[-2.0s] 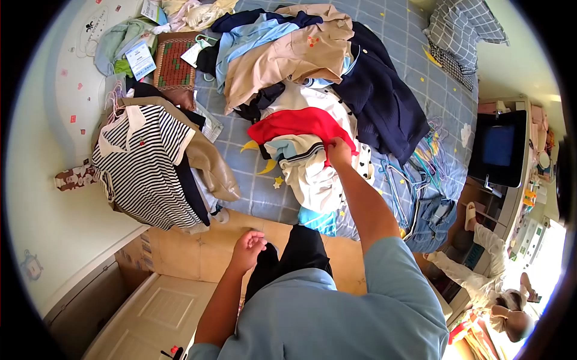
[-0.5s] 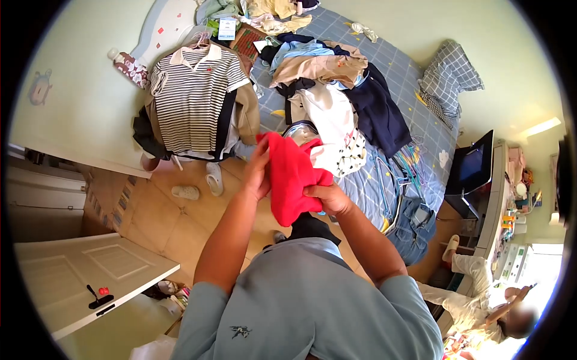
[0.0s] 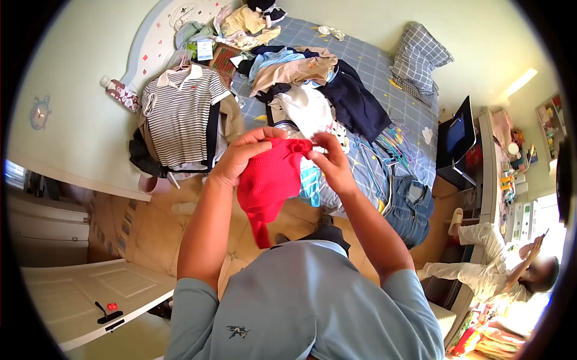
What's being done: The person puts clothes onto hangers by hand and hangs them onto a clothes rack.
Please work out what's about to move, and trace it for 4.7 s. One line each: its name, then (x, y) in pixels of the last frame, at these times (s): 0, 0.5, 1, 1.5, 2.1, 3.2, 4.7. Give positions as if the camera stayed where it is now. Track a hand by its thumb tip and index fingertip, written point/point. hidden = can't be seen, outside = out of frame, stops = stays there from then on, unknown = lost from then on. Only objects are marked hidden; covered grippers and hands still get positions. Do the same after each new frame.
red long-sleeved top: (270, 180) (340, 112) (335, 115) (280, 138) (293, 148) (362, 146) (322, 214)
pale blue hanger: hidden hidden hidden hidden hidden (369, 169) (341, 210)
left hand: (268, 143)/(282, 135) (322, 83)/(320, 74) (273, 50)/(271, 46) (283, 57)/(272, 54) (209, 119)/(204, 108) (346, 139)/(346, 134) (310, 178)/(304, 175)
right hand: (311, 152)/(311, 147) (382, 70)/(381, 71) (395, 101)/(395, 98) (304, 138)/(301, 126) (367, 143)/(360, 130) (378, 174)/(381, 172) (360, 215)/(352, 210)

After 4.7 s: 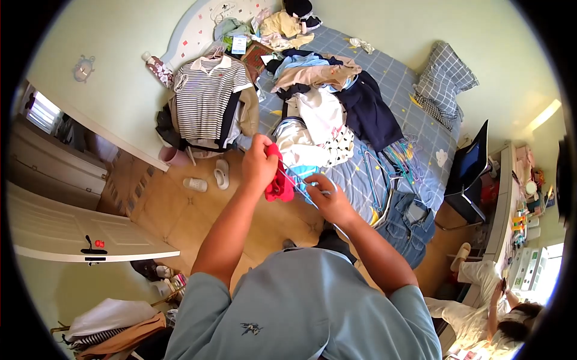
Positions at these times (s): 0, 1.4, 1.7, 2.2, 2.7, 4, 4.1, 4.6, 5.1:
red long-sleeved top: (279, 183) (274, 180) (288, 175) (292, 167) (296, 148) (175, 130) (172, 129) (181, 98) (205, 90)
pale blue hanger: (302, 186) (273, 138) (267, 146) (274, 126) (295, 100) (148, 87) (144, 87) (172, 52) (211, 55)
left hand: (273, 147)/(267, 143) (235, 147)/(234, 144) (237, 157)/(236, 154) (245, 140)/(244, 134) (230, 144)/(227, 140) (166, 147)/(160, 143) (162, 150)/(154, 146) (166, 109)/(165, 111) (180, 87)/(179, 89)
right hand: (310, 188)/(306, 183) (339, 169)/(347, 164) (349, 157)/(357, 152) (343, 127)/(344, 114) (350, 91)/(352, 90) (177, 78)/(181, 78) (174, 76)/(177, 75) (196, 47)/(199, 49) (227, 54)/(231, 57)

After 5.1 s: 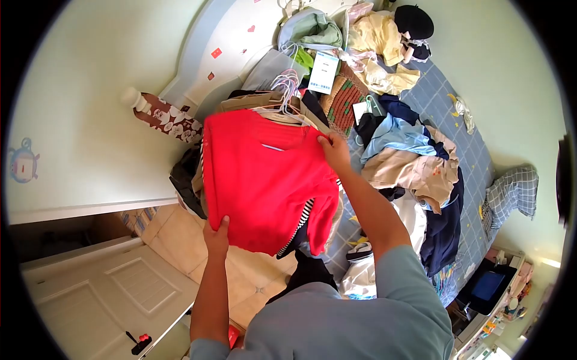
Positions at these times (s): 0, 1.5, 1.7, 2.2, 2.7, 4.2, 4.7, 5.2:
white polo with blue stripes and navy collar: (361, 273) (361, 273) (361, 273) (365, 275) (387, 314) outside (402, 320) (405, 306)
left hand: (226, 216)/(221, 211) (322, 306)/(323, 299) (332, 304)/(331, 298) (354, 305)/(352, 298) (359, 324)/(361, 319) (387, 352)/(395, 351) (392, 323)/(395, 320) (394, 323)/(398, 317)
right hand: (320, 137)/(326, 141) (368, 290)/(375, 284) (393, 275)/(402, 269) (370, 265)/(369, 264) (382, 319)/(383, 315) outside (418, 320)/(418, 315) (416, 300)/(417, 299)

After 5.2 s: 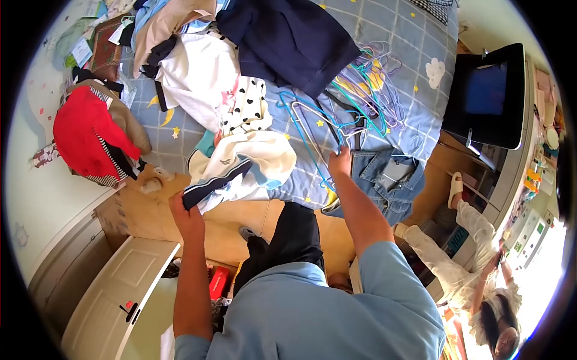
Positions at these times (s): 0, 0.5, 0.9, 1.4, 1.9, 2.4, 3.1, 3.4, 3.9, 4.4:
white polo with blue stripes and navy collar: (242, 166) (213, 201) (188, 260) (177, 308) (188, 344) (181, 348) (166, 328) (166, 334) (165, 344) (149, 330)
bright blue hanger: (316, 135) (289, 176) (221, 304) (194, 338) (184, 341) (155, 343) (141, 325) (143, 330) (140, 341) (114, 322)
left hand: (189, 203)/(185, 191) (155, 223)/(148, 213) (132, 261)/(126, 254) (139, 311)/(130, 307) (168, 350)/(162, 355) (151, 352)/(142, 352) (139, 351)/(136, 350) (139, 339)/(135, 339) (138, 346)/(134, 345) (127, 336)/(123, 339)
right hand: (330, 151)/(338, 148) (295, 204)/(299, 202) (248, 312)/(242, 301) (208, 347)/(202, 340) (175, 348)/(173, 343) (189, 352)/(189, 354) (166, 313)/(164, 305) (158, 343)/(156, 338) (164, 358)/outside (132, 335)/(122, 334)

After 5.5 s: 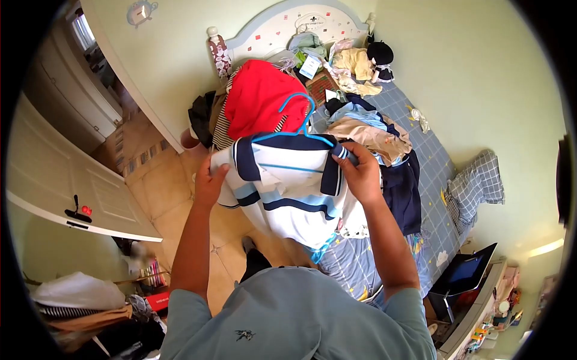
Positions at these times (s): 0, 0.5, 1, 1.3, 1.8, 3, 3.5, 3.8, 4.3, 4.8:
white polo with blue stripes and navy collar: (284, 195) (226, 155) (234, 121) (254, 102) (264, 114) stops
bright blue hanger: (296, 141) (212, 108) (241, 61) (272, 51) (281, 71) (281, 69) (281, 69) (281, 69) (281, 69) hidden
white shirt with black trim: (353, 216) (353, 216) (353, 216) (353, 216) (353, 216) (353, 216) (385, 149) (401, 142) (414, 140) (409, 166)
left hand: (227, 165)/(224, 156) (173, 155)/(173, 151) (183, 115)/(182, 114) (211, 90)/(208, 89) (231, 107)/(228, 105) (276, 178)/(278, 177) (307, 199)/(305, 200) (324, 191)/(319, 192) (337, 202)/(338, 199) (313, 248)/(319, 239)
right hand: (337, 159)/(342, 149) (243, 119)/(249, 112) (264, 69)/(266, 68) (287, 60)/(288, 60) (297, 82)/(302, 76) (310, 212)/(315, 213) (354, 202)/(363, 207) (341, 195)/(341, 192) (361, 198)/(360, 203) (337, 197)/(333, 191)

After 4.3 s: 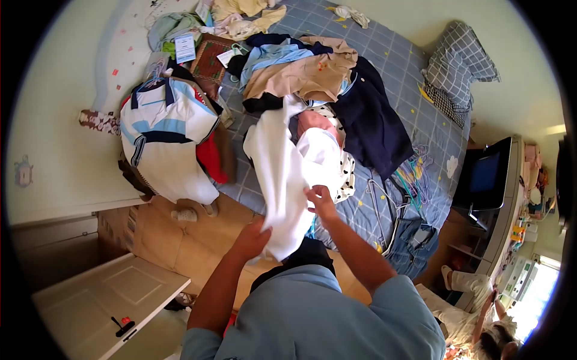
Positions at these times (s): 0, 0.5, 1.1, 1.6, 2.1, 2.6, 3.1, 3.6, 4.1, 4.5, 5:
white shirt with black trim: (288, 175) (272, 223) (286, 268) (266, 309) (274, 292) (296, 280) (344, 240) (347, 228) (344, 234) (322, 248) (314, 268)
white hanger: (380, 210) (380, 210) (380, 210) (380, 210) (380, 210) (380, 210) (380, 210) (381, 212) (387, 224) (393, 260) (349, 315)
left hand: (270, 231)/(274, 221) (268, 298)/(270, 283) (204, 289)/(202, 272) (270, 359)/(278, 353) (221, 337)/(217, 339) (250, 309)/(241, 306) (344, 238)/(344, 231) (349, 232)/(348, 227) (343, 237)/(342, 231) (314, 247)/(308, 243) (300, 291)/(290, 291)
right hand: (307, 190)/(312, 188) (264, 232)/(259, 221) (318, 348)/(304, 330) (288, 341)/(276, 336) (288, 344)/(291, 353) (332, 322)/(338, 313) (390, 230)/(388, 229) (394, 213)/(397, 212) (389, 217)/(386, 218) (402, 256)/(401, 264) (356, 324)/(356, 326)

